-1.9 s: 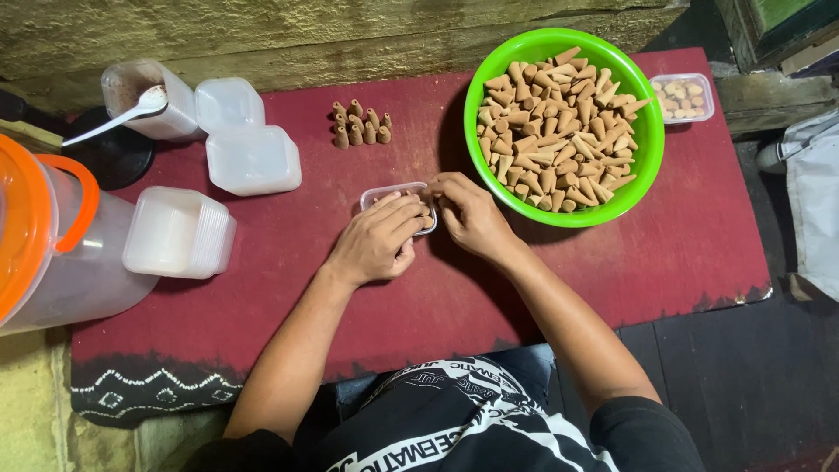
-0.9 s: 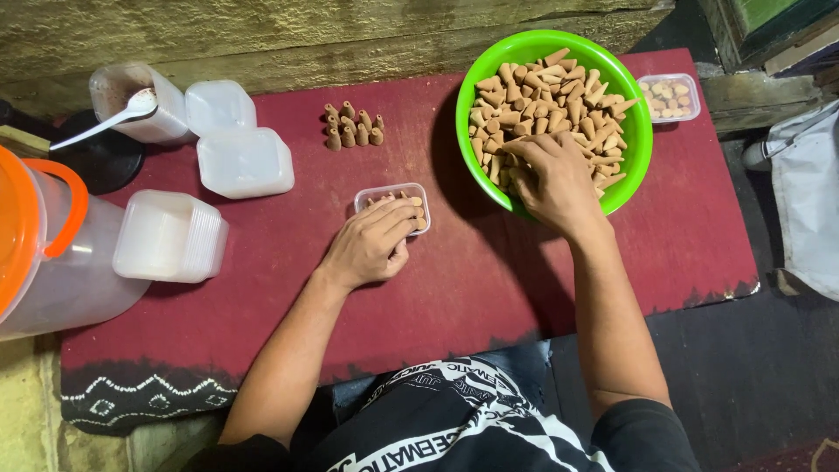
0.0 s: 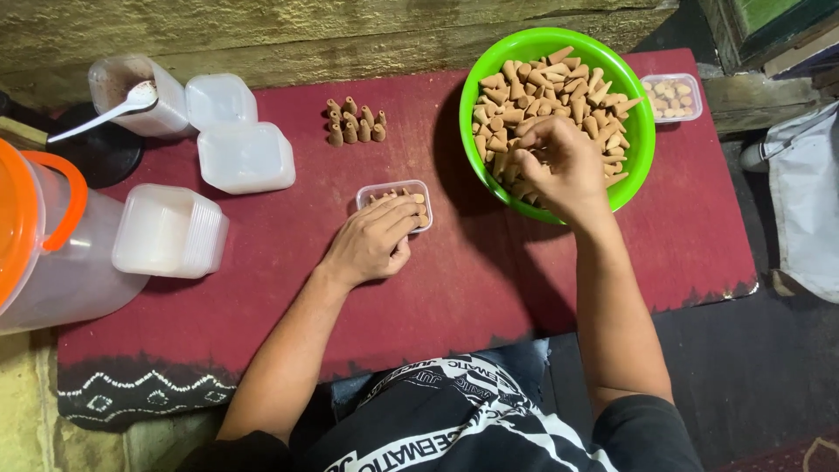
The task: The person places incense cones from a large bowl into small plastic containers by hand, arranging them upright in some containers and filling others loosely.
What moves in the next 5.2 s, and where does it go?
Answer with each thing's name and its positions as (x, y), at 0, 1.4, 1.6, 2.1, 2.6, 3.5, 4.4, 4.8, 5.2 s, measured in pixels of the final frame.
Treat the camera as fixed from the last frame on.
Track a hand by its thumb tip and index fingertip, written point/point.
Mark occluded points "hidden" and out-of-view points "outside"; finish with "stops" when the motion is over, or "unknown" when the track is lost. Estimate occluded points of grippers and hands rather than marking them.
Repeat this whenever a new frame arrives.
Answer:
tan incense cone: (535, 152) (418, 189) stops
left hand: (405, 235)/(420, 224) (402, 234)/(415, 224) (406, 235)/(422, 220) (370, 203)/(378, 198) (369, 212)/(352, 226) (447, 182)/(457, 170) (521, 111)/(530, 76) (517, 110)/(526, 76) (515, 118)/(520, 100)
right hand: (518, 152)/(526, 143) (417, 189)/(416, 191) (421, 186)/(420, 186) (438, 203)/(426, 198) (426, 229)/(423, 211) (520, 197)/(527, 146) (569, 143)/(584, 106) (509, 170)/(518, 120) (595, 159)/(584, 162)

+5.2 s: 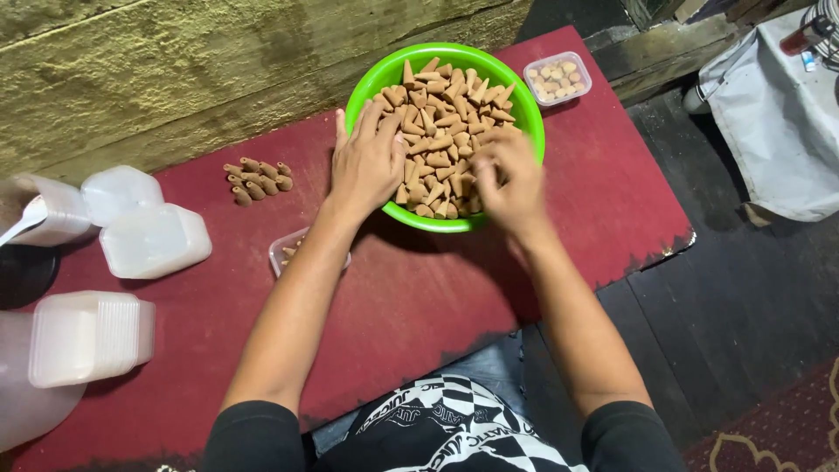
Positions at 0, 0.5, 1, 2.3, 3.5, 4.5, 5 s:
tan incense cone: hidden hidden hidden hidden (317, 173) (282, 263) (284, 262)
tan incense cone: hidden hidden hidden hidden (464, 118) (301, 251) (303, 251)
left hand: (400, 139)/(401, 120) (474, 130)/(456, 97) (451, 198)/(450, 164) (468, 159)/(478, 151) (317, 180)/(308, 148) (287, 264)/(281, 252) (288, 262)/(281, 259)
right hand: (481, 160)/(473, 165) (517, 134)/(521, 106) (527, 141)/(519, 107) (528, 145)/(525, 104) (461, 125)/(472, 110) (297, 248)/(275, 229) (305, 257)/(302, 252)

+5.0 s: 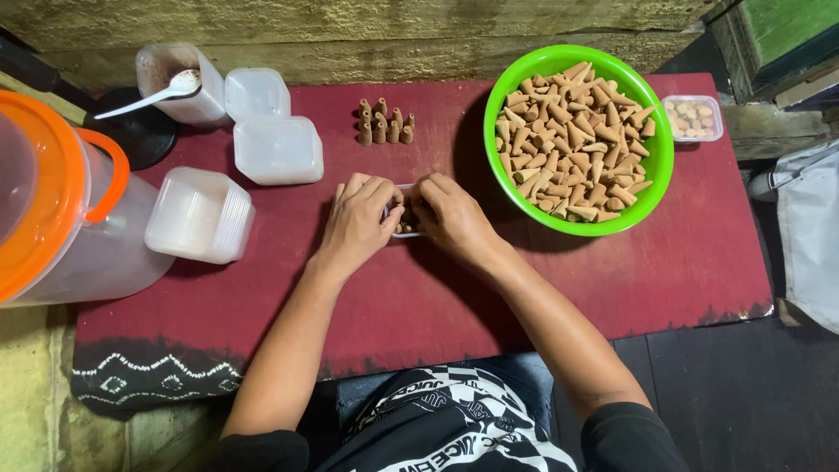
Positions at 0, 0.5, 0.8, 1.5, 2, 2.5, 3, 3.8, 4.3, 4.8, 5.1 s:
left hand: (398, 209)/(396, 203) (400, 208)/(398, 205) (401, 210)/(404, 202) (404, 213)/(409, 196) (405, 220)/(402, 203) (399, 218)/(401, 206) (398, 217)/(402, 206) (399, 202)/(392, 203) (365, 184)/(379, 171) (531, 135)/(531, 129) (572, 148)/(588, 130)
right hand: (415, 209)/(418, 203) (419, 200)/(418, 201) (440, 200)/(435, 202) (436, 203)/(418, 204) (418, 215)/(420, 204) (417, 209)/(422, 204) (420, 208)/(422, 204) (426, 199)/(428, 197) (518, 188)/(533, 203) (620, 167)/(623, 159) (632, 164)/(626, 157)

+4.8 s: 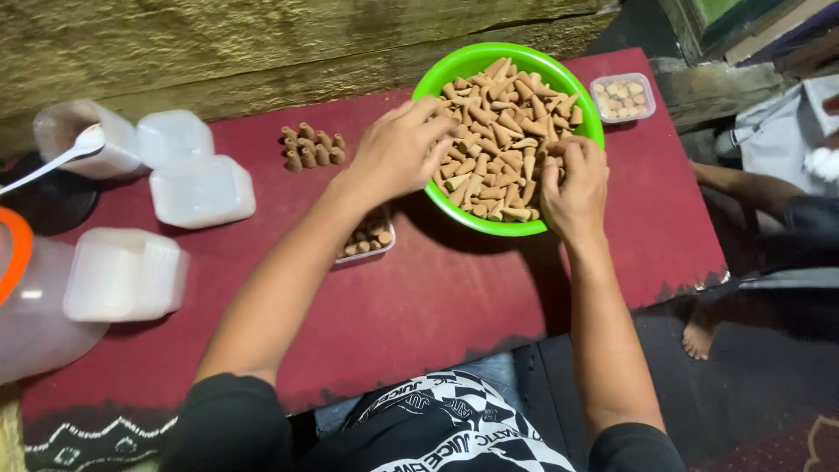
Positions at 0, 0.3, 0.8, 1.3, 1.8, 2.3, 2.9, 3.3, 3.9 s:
tan incense cone: hidden hidden (506, 119) (430, 158) (374, 214) (368, 213) (364, 216) hidden hidden
left hand: (449, 143)/(448, 136) (500, 146)/(512, 126) (510, 134)/(497, 121) (419, 165)/(417, 148) (338, 246)/(333, 209) (346, 243)/(346, 219) (338, 232)/(337, 223) (338, 235)/(341, 223) (318, 235)/(322, 227)
right hand: (549, 160)/(551, 152) (559, 155)/(553, 149) (547, 161)/(551, 145) (440, 159)/(440, 138) (369, 217)/(364, 204) (371, 214)/(368, 205) (368, 217)/(364, 207) (362, 224)/(357, 220) (369, 223)/(367, 220)

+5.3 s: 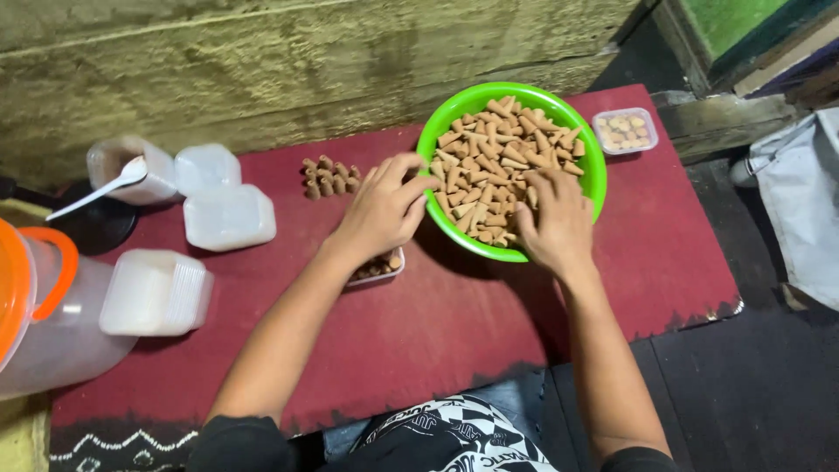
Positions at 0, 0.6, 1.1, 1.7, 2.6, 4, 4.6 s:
left hand: (422, 198)/(437, 183) (483, 196)/(481, 178) (463, 184)/(484, 162) (447, 161)/(467, 152) (436, 141)/(439, 138) (532, 161)/(531, 164) (371, 209)/(379, 188)
right hand: (519, 206)/(527, 175) (519, 211)/(526, 195) (528, 207)/(530, 189) (491, 172)/(502, 168) (556, 187)/(556, 177) (558, 186)/(562, 175) (562, 186)/(563, 173)

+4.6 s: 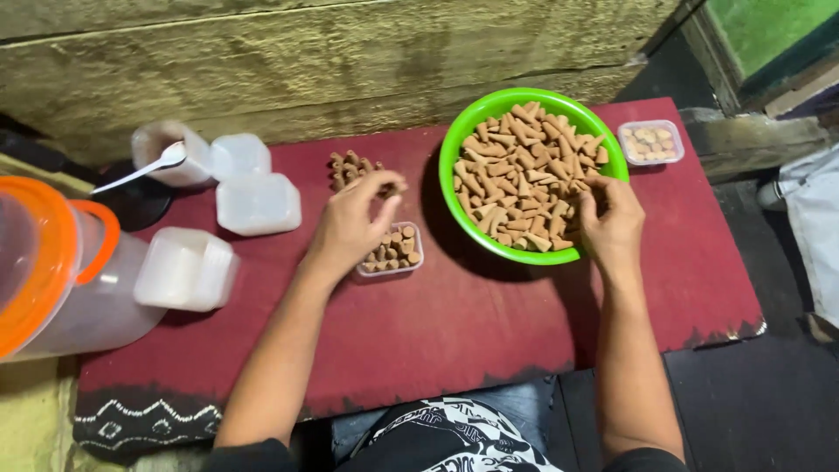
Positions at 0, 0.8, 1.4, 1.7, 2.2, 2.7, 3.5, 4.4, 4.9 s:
tan incense cone: (388, 190) (349, 243) (346, 251) (363, 251) hidden hidden hidden hidden hidden
tan incense cone: (582, 186) (396, 240) (388, 247) (382, 248) hidden hidden hidden hidden hidden
left hand: (397, 202)/(405, 183) (347, 246)/(351, 237) (354, 258)/(354, 240) (361, 259)/(366, 246) (367, 264)/(366, 256) (368, 263)/(368, 257) (334, 243)/(340, 245) (473, 158)/(471, 151) (505, 149)/(521, 134)
right hand: (585, 193)/(587, 180) (400, 247)/(391, 228) (389, 253)/(386, 243) (384, 259)/(383, 253) (383, 262)/(384, 257) (380, 260)/(383, 258) (426, 266)/(450, 273) (572, 151)/(573, 131) (564, 151)/(556, 135)

